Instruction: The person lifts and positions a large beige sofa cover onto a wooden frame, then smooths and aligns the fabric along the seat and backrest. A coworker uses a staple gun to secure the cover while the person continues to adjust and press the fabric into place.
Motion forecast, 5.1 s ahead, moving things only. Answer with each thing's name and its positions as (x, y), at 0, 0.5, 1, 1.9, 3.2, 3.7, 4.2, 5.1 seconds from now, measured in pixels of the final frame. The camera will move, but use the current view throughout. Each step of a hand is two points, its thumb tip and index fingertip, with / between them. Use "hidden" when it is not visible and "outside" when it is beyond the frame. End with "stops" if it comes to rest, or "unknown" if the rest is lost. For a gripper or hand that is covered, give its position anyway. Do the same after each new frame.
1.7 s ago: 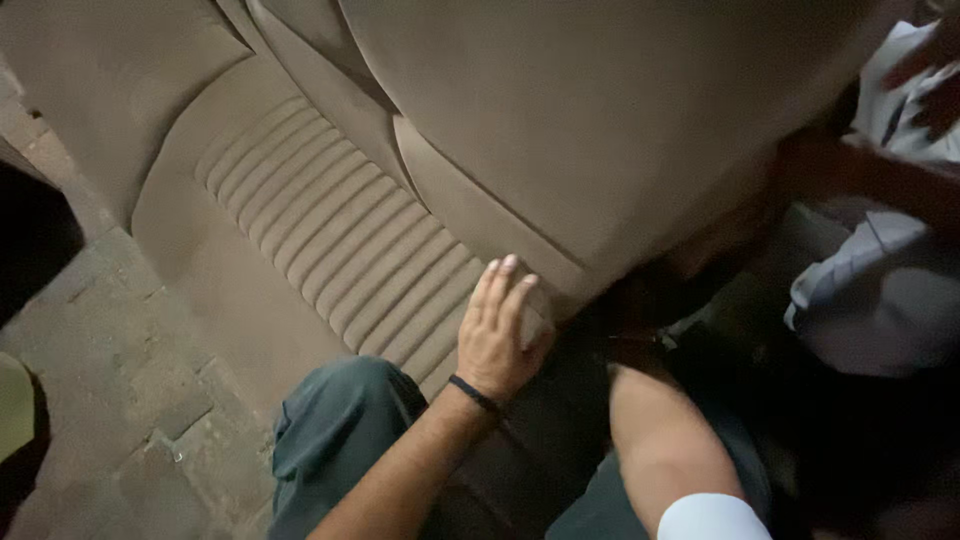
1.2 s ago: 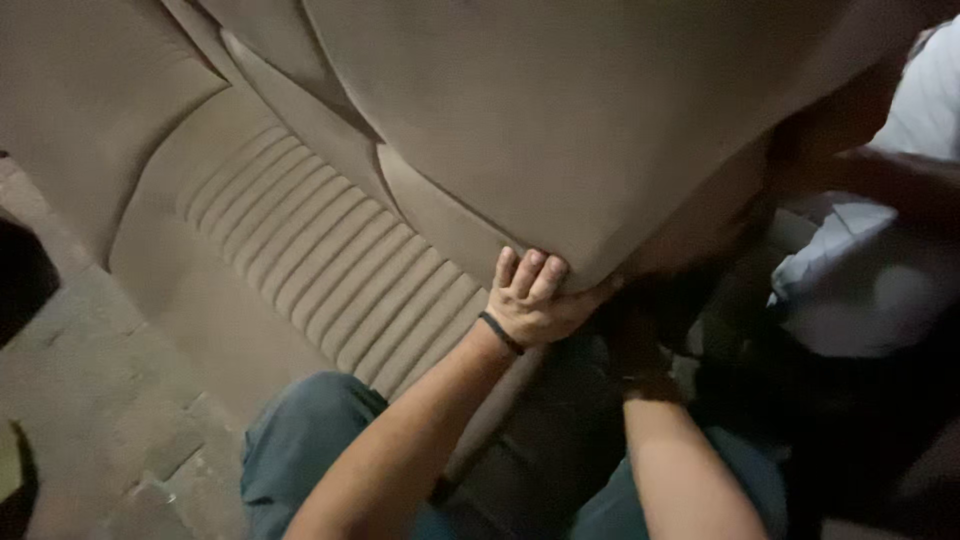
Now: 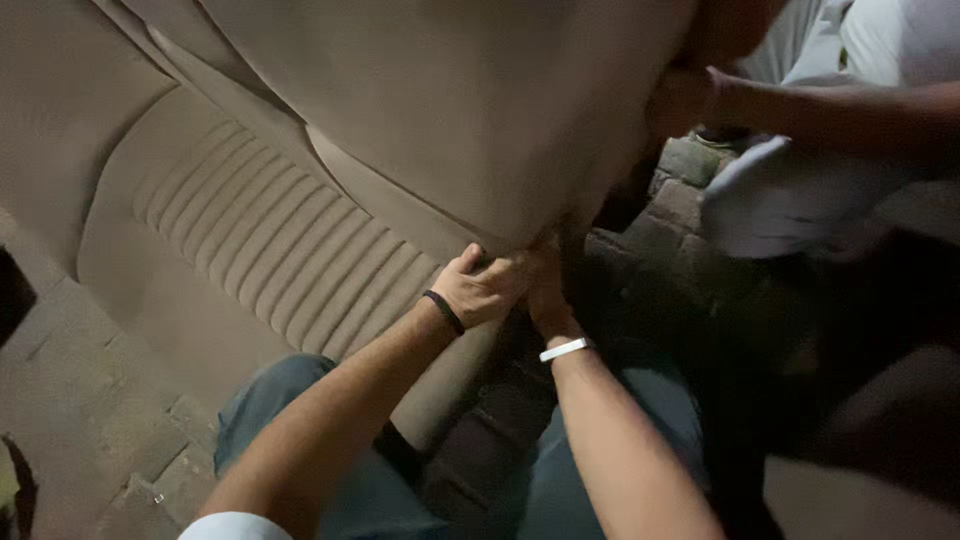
beige sofa backrest cover: (465, 105) (463, 101) (462, 93) (466, 80) (457, 75) (457, 83) (457, 82) (463, 88)
left hand: (523, 283)/(543, 257) (528, 282)/(547, 247) (529, 299)/(542, 267) (535, 305)/(560, 279) (513, 317)/(519, 292) (517, 329)/(522, 301) (514, 320)/(516, 305) (515, 321)/(520, 298)
right hand: (518, 225)/(534, 196) (542, 221)/(521, 202) (562, 216)/(569, 194) (575, 205)/(533, 203) (591, 221)/(562, 209) (583, 222)/(556, 210) (565, 217)/(538, 206) (567, 224)/(546, 210)

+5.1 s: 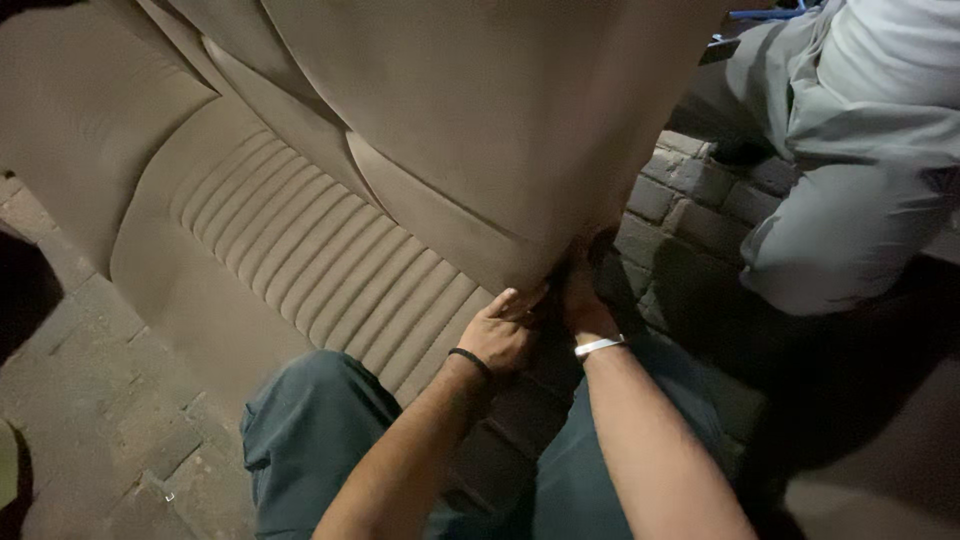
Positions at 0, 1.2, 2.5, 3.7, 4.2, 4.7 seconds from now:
beige sofa backrest cover: (487, 112) (471, 123) outside outside outside outside
left hand: (527, 335)/(533, 313) (517, 338)/(509, 334) (543, 333)/(571, 319) outside outside outside
right hand: (581, 243)/(560, 229) (565, 253)/(554, 239) (579, 49)/outside outside outside outside

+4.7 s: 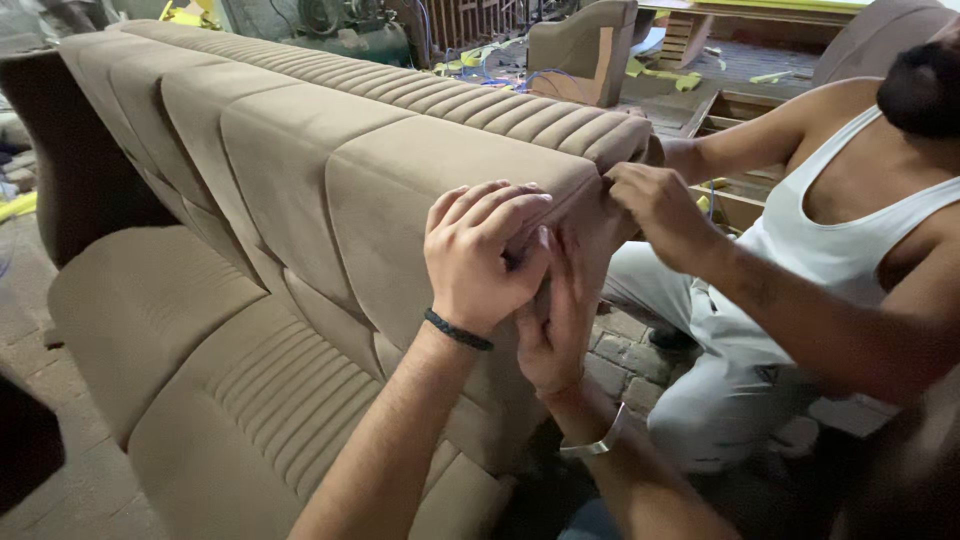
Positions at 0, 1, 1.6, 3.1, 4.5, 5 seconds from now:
beige sofa backrest cover: (405, 255) (405, 256) (407, 255) (407, 255) (415, 242) (441, 239)
left hand: (537, 230)/(545, 201) (537, 228)/(546, 201) (540, 229)/(546, 200) (542, 229)/(547, 203) (542, 265)/(538, 212) (502, 355)/(480, 306)
right hand: (516, 289)/(550, 230) (534, 285)/(566, 223) (530, 294)/(560, 237) (525, 306)/(551, 244) (519, 271)/(569, 214) (488, 359)/(563, 306)

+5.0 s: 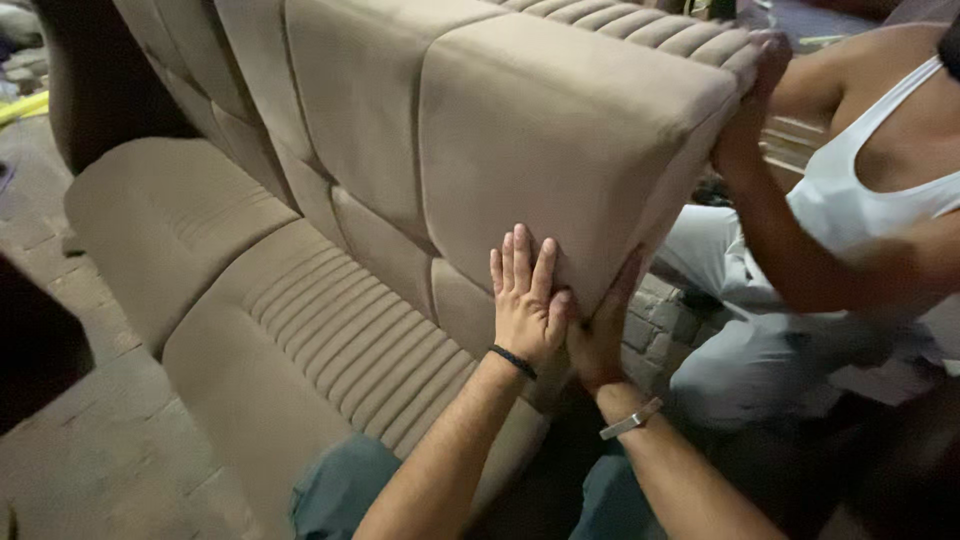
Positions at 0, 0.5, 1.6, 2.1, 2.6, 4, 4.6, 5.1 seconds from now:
beige sofa backrest cover: (502, 165) (500, 215) (443, 261) hidden hidden (533, 307) stops
left hand: (566, 291)/(549, 238) (544, 387)/(525, 336) (512, 386)/(500, 352) outside (513, 442)/(510, 419) (520, 443)/(521, 414) (534, 446)/(533, 406) (540, 448)/(548, 416)
right hand: (558, 293)/(641, 244) (535, 364)/(574, 333) (511, 360)/(531, 391) unknown

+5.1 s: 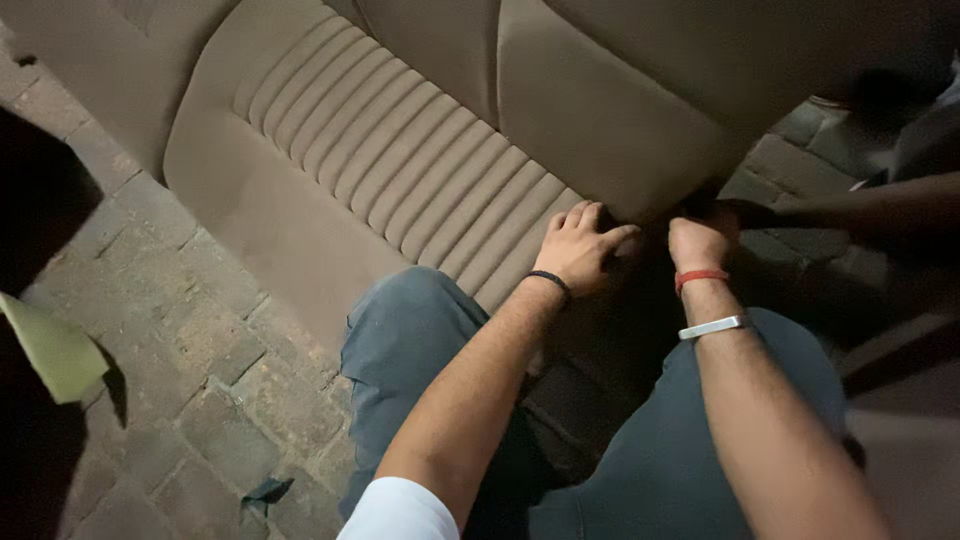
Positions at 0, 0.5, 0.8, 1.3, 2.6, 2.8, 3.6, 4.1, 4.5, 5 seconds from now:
beige sofa backrest cover: (630, 83) (623, 72) (618, 65) (609, 61) (607, 32) (595, 45) (584, 63) (570, 88) (548, 90) (556, 95)
left hand: (622, 263)/(634, 227) (620, 264)/(633, 227) (613, 263)/(628, 227) (611, 261)/(628, 228) (576, 204)/(567, 178) (593, 198)/(533, 147) (589, 228)/(526, 153) (581, 233)/(537, 172) stops
right hand: (673, 196)/(689, 195) (660, 195)/(677, 187) (654, 196)/(670, 184) (647, 199)/(670, 180) (634, 166)/(664, 129) (609, 175)/(601, 161) (570, 206)/(545, 206) (645, 214)/(644, 205) (625, 232)/(622, 237) (630, 239)/(608, 244)

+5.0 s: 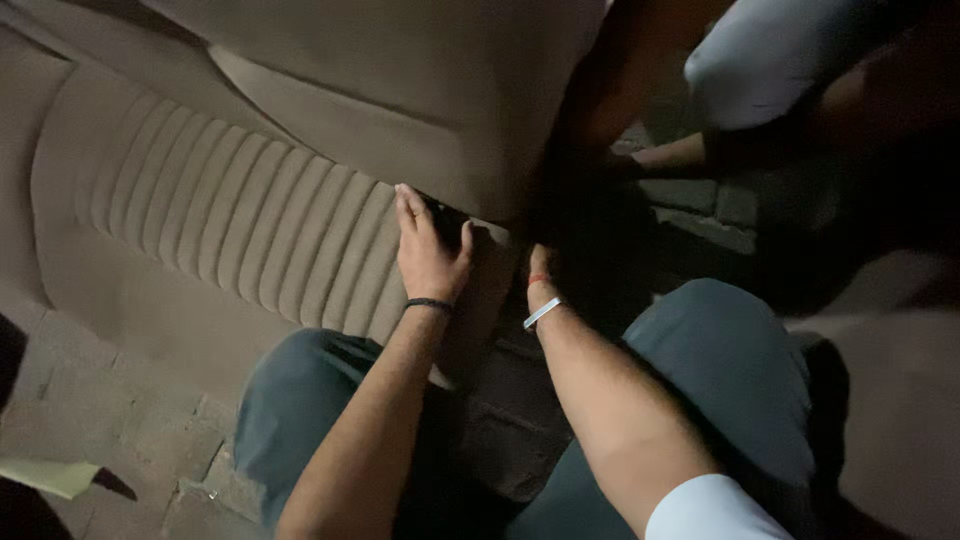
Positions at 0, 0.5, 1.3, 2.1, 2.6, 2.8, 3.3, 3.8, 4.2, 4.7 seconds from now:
beige sofa backrest cover: (405, 83) (408, 91) (411, 88) (408, 93) (412, 105) (422, 118) (418, 155) (401, 191) (401, 191) (358, 86)
left hand: (470, 219)/(399, 171) (470, 221)/(402, 176) (459, 244)/(396, 198) (458, 248)/(393, 199) (460, 241)/(393, 191) (463, 232)/(394, 179) (478, 220)/(407, 162) (484, 220)/(416, 156) (487, 224)/(424, 158) (490, 226)/(438, 166)
right hand: (538, 204)/(525, 214) (547, 205)/(510, 204) (565, 184)/(561, 185) (553, 180)/(556, 184) (543, 190)/(537, 189) (561, 180)/(551, 171) (541, 149)/(537, 134) (532, 240)/(480, 231) (528, 220)/(492, 216) (504, 184)/(515, 170)

